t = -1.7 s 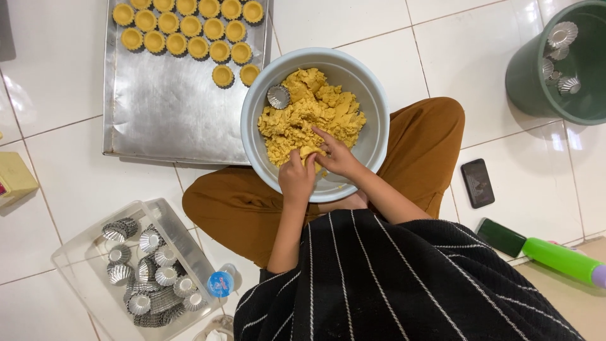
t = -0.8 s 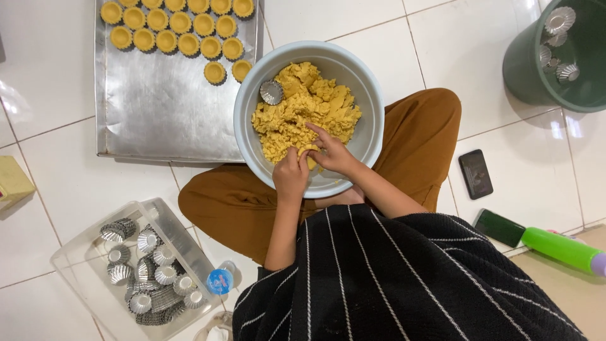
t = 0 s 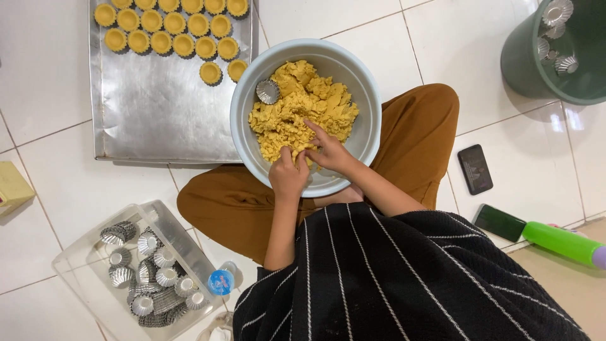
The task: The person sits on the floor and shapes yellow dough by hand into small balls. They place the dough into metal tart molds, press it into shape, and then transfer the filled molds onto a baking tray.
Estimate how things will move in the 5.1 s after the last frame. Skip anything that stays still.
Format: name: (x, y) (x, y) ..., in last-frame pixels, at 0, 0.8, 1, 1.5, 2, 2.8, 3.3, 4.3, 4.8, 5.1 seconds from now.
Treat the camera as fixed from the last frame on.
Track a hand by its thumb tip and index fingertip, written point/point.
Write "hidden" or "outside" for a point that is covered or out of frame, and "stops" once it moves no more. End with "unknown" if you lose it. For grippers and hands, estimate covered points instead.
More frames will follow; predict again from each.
left hand: (303, 153)/(291, 152) (304, 153)/(295, 155) (304, 152)/(294, 155) (299, 150)/(300, 144) (299, 157)/(297, 142) (300, 150)/(299, 144) (296, 154)/(296, 147) (301, 157)/(299, 148) (300, 153)/(299, 144) (284, 148)/(295, 146)
right hand: (305, 152)/(302, 117) (306, 152)/(305, 119) (306, 154)/(304, 120) (302, 155)/(299, 120) (291, 157)/(284, 153) (311, 142)/(302, 127) (311, 142)/(307, 125) (309, 154)/(301, 133) (308, 157)/(294, 137) (300, 161)/(292, 150)

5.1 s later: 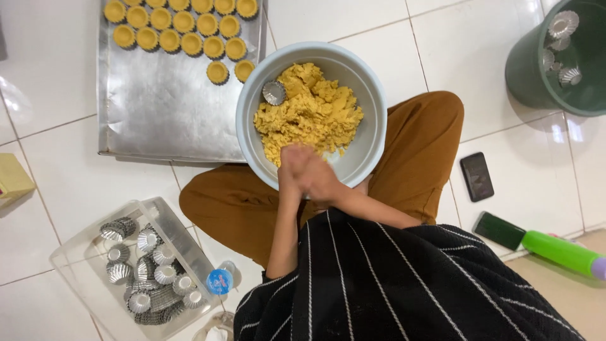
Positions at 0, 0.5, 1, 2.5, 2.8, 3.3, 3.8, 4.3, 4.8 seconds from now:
left hand: (287, 147)/(298, 146) (295, 158)/(302, 153) (279, 150)/(295, 149) (291, 156)/(288, 146) (291, 156)/(284, 149) (288, 161)/(284, 159) (294, 160)/(287, 160) (282, 159)/(290, 149) (266, 161)/(282, 162)
right hand: (303, 161)/(295, 151) (298, 180)/(283, 172) (324, 137)/(310, 124) (302, 153)/(298, 145) (301, 154)/(296, 144) (302, 155)/(295, 144) (301, 156)/(294, 141) (305, 159)/(293, 149) (294, 165)/(287, 148)

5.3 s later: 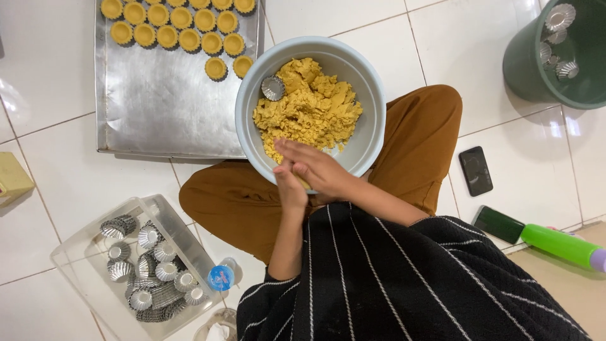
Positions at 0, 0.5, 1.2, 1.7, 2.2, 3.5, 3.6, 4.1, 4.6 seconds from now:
dough-lined fluted tart mold: (301, 178) (306, 160) (304, 164) (296, 159) (307, 160) (295, 157) (295, 157) (292, 160) (298, 157)
left hand: (272, 169)/(302, 144) (287, 142)/(300, 146) (261, 147)/(306, 146) (282, 143)/(284, 147) (296, 140)/(304, 137) (285, 145)/(283, 148) (284, 145)/(284, 146) (278, 152)/(278, 147) (282, 150)/(286, 142)
right hand: (292, 165)/(272, 148) (340, 105)/(290, 105) (295, 143)/(276, 129) (298, 151)/(295, 142) (302, 140)/(283, 134) (297, 152)/(297, 143) stops

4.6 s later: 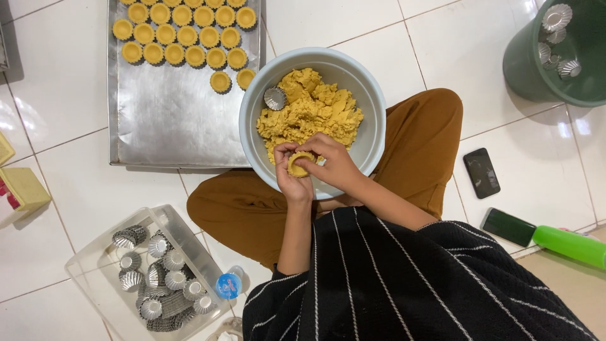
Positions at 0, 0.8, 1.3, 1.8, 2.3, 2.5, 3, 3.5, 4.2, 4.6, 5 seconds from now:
left hand: (286, 158)/(289, 150) (285, 152)/(296, 149) (302, 147)/(310, 150) (290, 141)/(306, 143) (275, 143)/(299, 155) (283, 143)/(291, 150) (280, 146)/(288, 152) (293, 151)/(304, 146) (267, 148)/(287, 149) (276, 150)/(285, 159) (259, 149)/(278, 145)
right hand: (299, 159)/(296, 149) (286, 173)/(272, 155) (296, 160)/(282, 150) (297, 157)/(280, 139) (307, 144)/(286, 133) (300, 167)/(293, 146) (293, 165)/(291, 157) (297, 171)/(282, 164) (304, 157)/(301, 138) (299, 159)/(293, 145) (282, 157)/(262, 141)

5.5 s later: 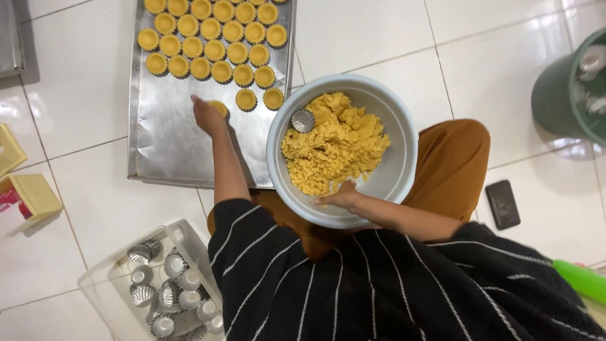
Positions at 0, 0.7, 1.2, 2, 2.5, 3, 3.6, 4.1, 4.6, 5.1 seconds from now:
dough-lined fluted tart mold: (217, 110) (233, 92) stops
small stack of fluted metal molds: (302, 120) (302, 120) (302, 120) (302, 120) (300, 123) (301, 127) (304, 134) stops
small lump of yellow dough: hidden hidden (353, 189) (355, 197) (359, 196) (365, 202) (361, 210) (365, 211) (368, 211) (372, 197)
left hand: (190, 94)/(202, 98) (276, 151)/(267, 146) (269, 146)/(271, 145) (281, 143)/(278, 144) (301, 124)/(297, 123) (301, 130)/(296, 130) (297, 143)/(293, 135) (295, 140)/(294, 137) (294, 139)/(294, 137) (298, 148)/(298, 147)
right hand: (312, 201)/(350, 181) (316, 191)/(324, 192) (355, 199)/(352, 183) (355, 207)/(349, 197) (364, 200)/(357, 194) (367, 208)/(360, 199) (361, 220)/(352, 204) (358, 217)/(364, 218) (364, 219)/(362, 217) (363, 205)/(362, 201)

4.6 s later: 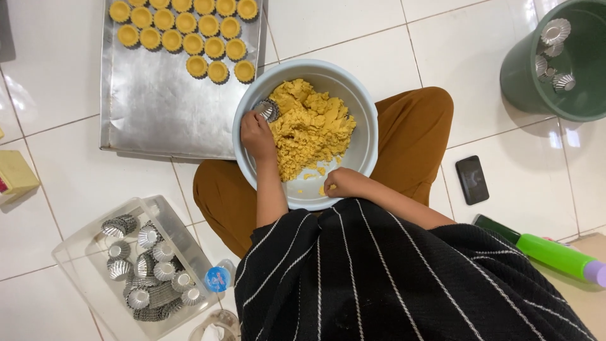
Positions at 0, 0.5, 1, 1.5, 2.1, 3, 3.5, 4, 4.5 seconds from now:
fluted metal tart mold: hidden hidden hidden (265, 146) (285, 149) (294, 160) (313, 152) (309, 155) (313, 158)
small lump of yellow dough: (330, 188) (334, 173) hidden hidden (334, 162) (295, 159) (314, 148) (309, 151) (313, 155)
left hand: (255, 114)/(255, 112) (257, 122)/(256, 120) (258, 119)/(259, 120) (257, 136)/(252, 141) (270, 142)/(281, 140) (270, 145)/(293, 153) (317, 151)/(307, 147) (307, 152)/(303, 147) (313, 158)/(304, 155)
right hand: (326, 194)/(326, 194) (325, 181)/(325, 177) (331, 185)/(326, 181) (333, 182)/(330, 177) (321, 179)/(321, 164) (306, 168)/(304, 151) (313, 155)/(314, 140) (312, 155)/(314, 143) (313, 158)/(312, 148)

